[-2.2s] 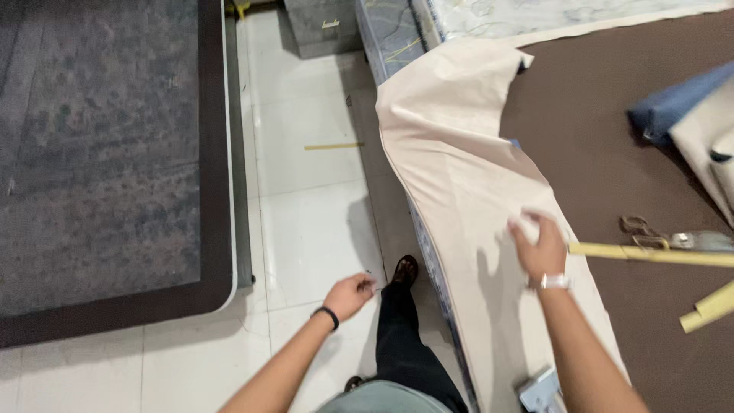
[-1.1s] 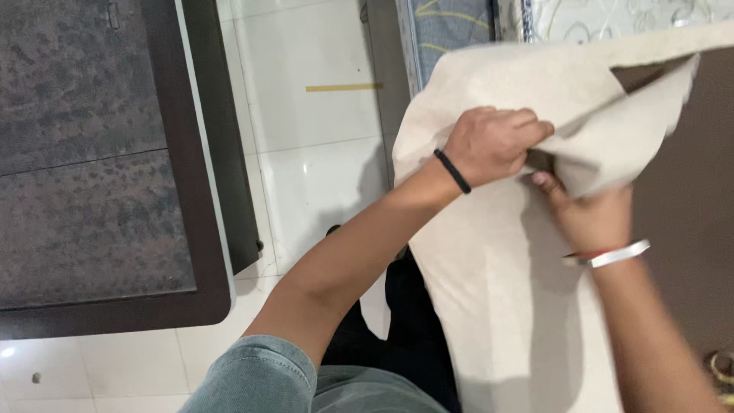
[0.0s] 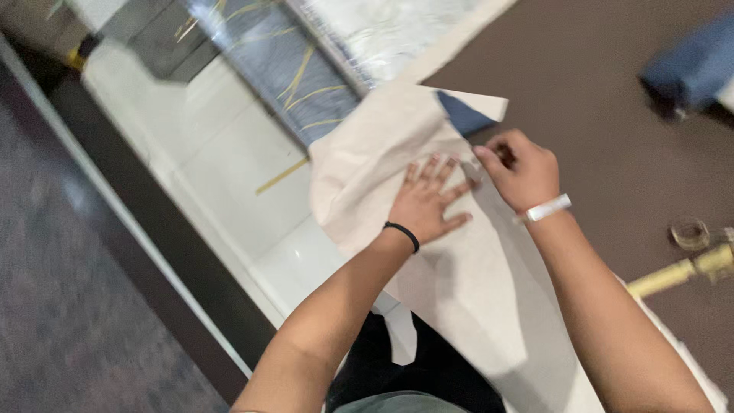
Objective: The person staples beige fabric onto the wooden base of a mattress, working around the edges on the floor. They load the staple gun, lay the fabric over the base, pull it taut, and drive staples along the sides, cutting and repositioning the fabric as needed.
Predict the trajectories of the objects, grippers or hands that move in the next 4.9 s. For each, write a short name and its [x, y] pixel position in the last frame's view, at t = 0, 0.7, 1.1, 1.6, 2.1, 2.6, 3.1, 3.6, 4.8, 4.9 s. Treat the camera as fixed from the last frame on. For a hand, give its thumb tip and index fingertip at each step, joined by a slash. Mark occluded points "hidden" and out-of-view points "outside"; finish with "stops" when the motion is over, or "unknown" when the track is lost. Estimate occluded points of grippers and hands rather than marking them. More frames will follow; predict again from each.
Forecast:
beige fabric panel: [470, 270] [474, 265] [473, 266] [447, 251] [441, 251] [427, 241] [417, 246] [439, 259] [449, 252] [449, 250]
silver staple gun with red handle: hidden outside [565, 378] [505, 261] [505, 271] [479, 246] [468, 224] [528, 281] [570, 356] [570, 356]
left hand: [468, 217]/[472, 181] [458, 177]/[466, 139] [463, 173]/[461, 152] [473, 189]/[470, 172] [477, 193]/[475, 177] [475, 194]/[472, 181] [476, 191]/[474, 176] [474, 188]/[471, 175] [377, 55]/[358, 35] [348, 88]/[329, 93]
right hand: [479, 154]/[495, 152] outside [548, 377]/[571, 374] [499, 243]/[498, 268] [493, 271]/[496, 283] [478, 241]/[480, 255] [458, 224]/[461, 236] [515, 283]/[514, 292] [641, 265]/[661, 267] [672, 234]/[702, 236]

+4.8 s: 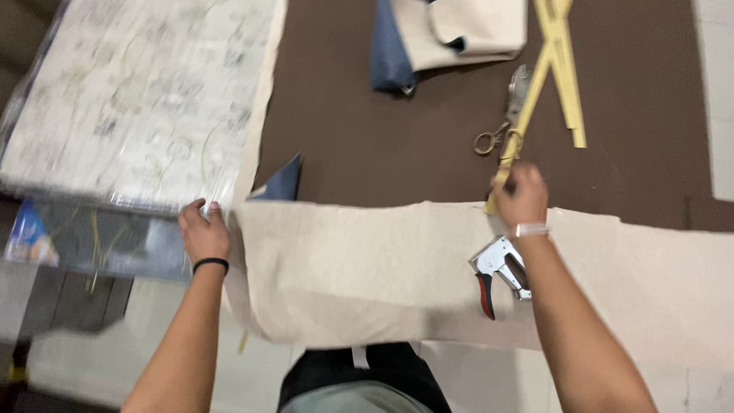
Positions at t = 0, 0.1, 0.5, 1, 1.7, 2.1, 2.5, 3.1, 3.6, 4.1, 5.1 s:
beige fabric panel: [384, 275] [383, 274] [376, 260] [376, 246] [410, 242] [409, 240] [411, 243] [397, 244] [392, 253] [393, 257] [383, 264]
large brass-handled scissors: [508, 117] [508, 117] [517, 148] [450, 245] [362, 396] [303, 345] [293, 345] [267, 328] [240, 317] [253, 343] [217, 248]
beige and blue fabric offcut: hidden hidden hidden hidden hidden hidden hidden [291, 269] [287, 263] [284, 267] [273, 252]
left hand: [218, 199]/[200, 196] [223, 230]/[217, 242] [229, 287]/[228, 280] [193, 263]/[184, 254] [285, 294]/[287, 292] [280, 294]/[281, 291] [280, 297]/[283, 295] [266, 298]/[267, 295] [244, 299]/[248, 291] [240, 293]/[246, 288] [212, 305]/[213, 296]
right hand: [493, 179]/[505, 170] [492, 147]/[506, 134] [503, 149]/[517, 147] [458, 275]/[460, 285] outside [323, 376]/[343, 367] [311, 376]/[334, 373] [281, 354]/[298, 365] [245, 337]/[259, 343] [259, 365]/[276, 372] [235, 256]/[247, 272]

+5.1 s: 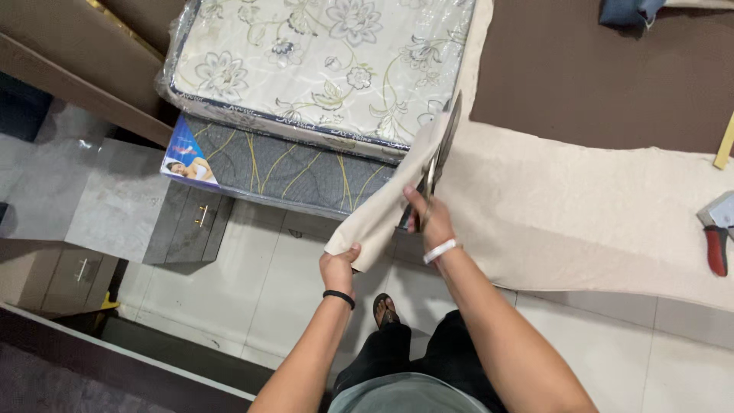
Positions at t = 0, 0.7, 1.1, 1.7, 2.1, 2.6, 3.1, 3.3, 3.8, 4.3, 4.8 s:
beige fabric panel: [562, 216] [563, 212] [556, 192] [562, 189] [567, 187] [562, 186] [566, 188] [573, 192] [586, 198] [598, 195] [594, 198]
large brass-handled scissors: [434, 170] [564, 78] [556, 92] stops
beige and blue fabric offcut: [384, 206] [340, 241] stops
left hand: [358, 243]/[354, 236] [442, 294]/[438, 291] [477, 255]/[463, 256] [482, 239]/[459, 237] [484, 232]/[476, 236] [479, 229]/[452, 230] [468, 220]/[459, 222] [469, 227]/[448, 223] [464, 218]/[451, 218] [469, 205]/[446, 201] [466, 211]/[447, 204]
right hand: [407, 191]/[410, 211] [568, 109]/[576, 98] [477, 239]/[437, 239] [466, 207]/[457, 210] [482, 213]/[460, 210] [462, 221]/[463, 213] [472, 209]/[451, 196] [470, 206]/[461, 196] [460, 195]/[464, 186] [487, 192]/[450, 173] [468, 180]/[469, 174]

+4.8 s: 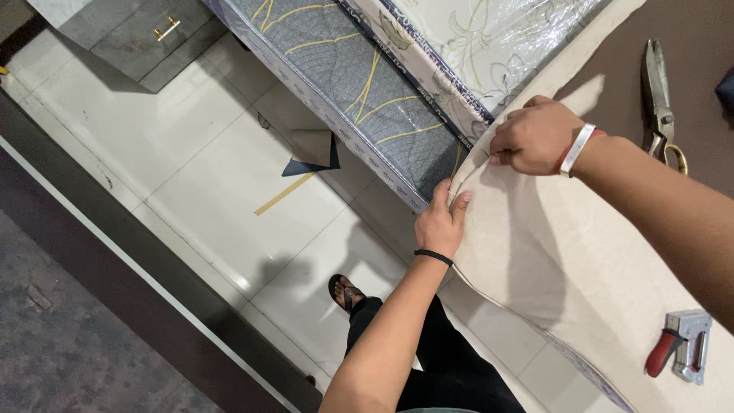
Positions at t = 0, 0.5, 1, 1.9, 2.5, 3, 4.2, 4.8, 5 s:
beige fabric panel: [591, 252] [578, 265] [560, 247] [588, 254] [588, 262] [587, 263] [593, 265] [589, 264] [596, 258]
silver staple gun with red handle: [682, 344] [682, 344] [682, 344] [516, 237] [500, 204] [486, 204] [483, 209] [496, 223] [483, 216]
left hand: [468, 195]/[450, 178] [464, 192]/[461, 170] [449, 183]/[462, 166] [460, 188]/[480, 163] [481, 201]/[507, 172] [468, 204]/[502, 173] [471, 210]/[480, 166] [475, 218]/[474, 197] [474, 212]/[481, 191]
right hand: [498, 163]/[501, 159] [485, 158]/[495, 154] [567, 208]/[598, 188] [534, 268]/[524, 243] [523, 240]/[524, 220] [508, 237]/[512, 221] [510, 239]/[514, 225] [531, 247]/[525, 226] [514, 235]/[515, 219]

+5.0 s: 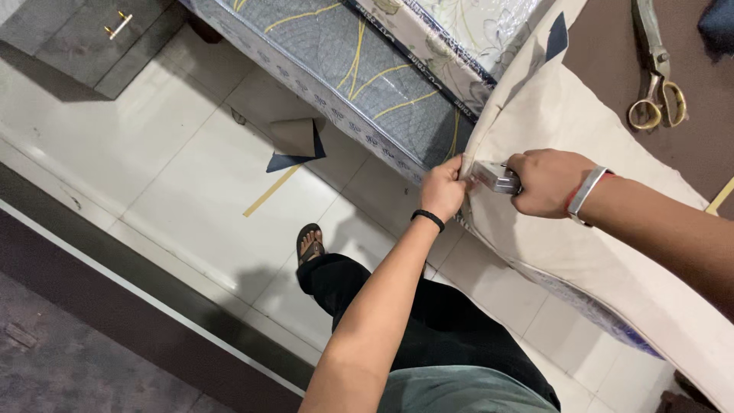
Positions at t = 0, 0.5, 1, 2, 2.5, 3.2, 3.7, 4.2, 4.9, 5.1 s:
beige fabric panel: [602, 206] [617, 208] [623, 217] [619, 215] [627, 225] [622, 226] [624, 225] [624, 212] [589, 221] [579, 212]
silver staple gun with red handle: [495, 178] [495, 176] [493, 189] [493, 201] [508, 213] [496, 213] [509, 218] [495, 220] [592, 159] [593, 172]
left hand: [475, 179]/[480, 158] [487, 188]/[479, 157] [478, 188]/[475, 164] [487, 194]/[481, 180] [495, 208]/[486, 190] [485, 206]/[474, 187] [484, 210]/[473, 206] [485, 202]/[478, 182] [465, 165]/[448, 147] [478, 130]/[460, 111]
right hand: [521, 196]/[520, 180] [520, 190]/[528, 176] [520, 202]/[520, 184] [527, 200]/[522, 183] [544, 217]/[534, 198] [524, 211]/[527, 196] [546, 211]/[528, 195] [530, 211]/[526, 198] [560, 186]/[583, 165] [556, 175]/[585, 137]

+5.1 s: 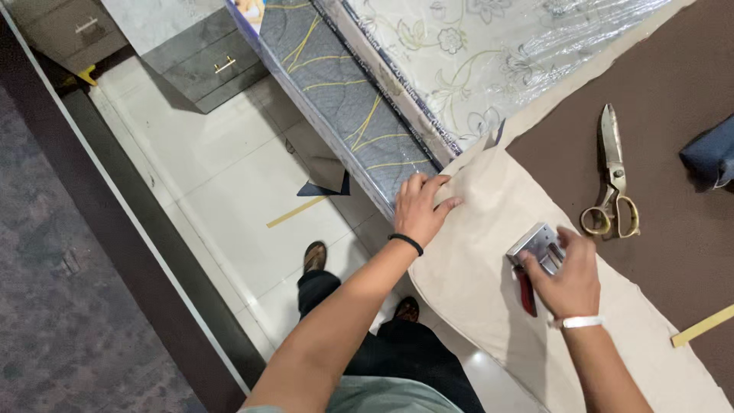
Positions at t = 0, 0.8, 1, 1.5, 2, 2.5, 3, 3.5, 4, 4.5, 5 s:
beige fabric panel: [533, 298] [529, 288] [527, 301] [510, 310] [510, 299] [510, 304] [507, 290] [501, 297] [496, 298] [514, 300] [520, 295]
silver staple gun with red handle: [536, 259] [545, 253] [545, 253] [545, 253] [545, 253] [545, 253] [545, 253] [545, 253] [545, 253] [514, 206] [520, 162]
left hand: [456, 200]/[445, 180] [464, 222]/[463, 192] [472, 213]/[454, 208] [453, 186]/[447, 185] [438, 201]/[433, 192] [459, 190]/[440, 188] [471, 197]/[459, 168] [473, 185]/[460, 172] [480, 176]/[457, 176] [489, 177]/[456, 180] [493, 180]/[460, 188]
right hand: [523, 258]/[558, 230] [497, 183]/[489, 180] [498, 181]/[489, 175] [478, 177]/[480, 178] [475, 166]/[476, 165] [476, 189]/[478, 172] [480, 174]/[481, 174] [477, 168]/[481, 170] [480, 318]/[534, 302] [502, 270]/[505, 252] [507, 215]/[512, 214]

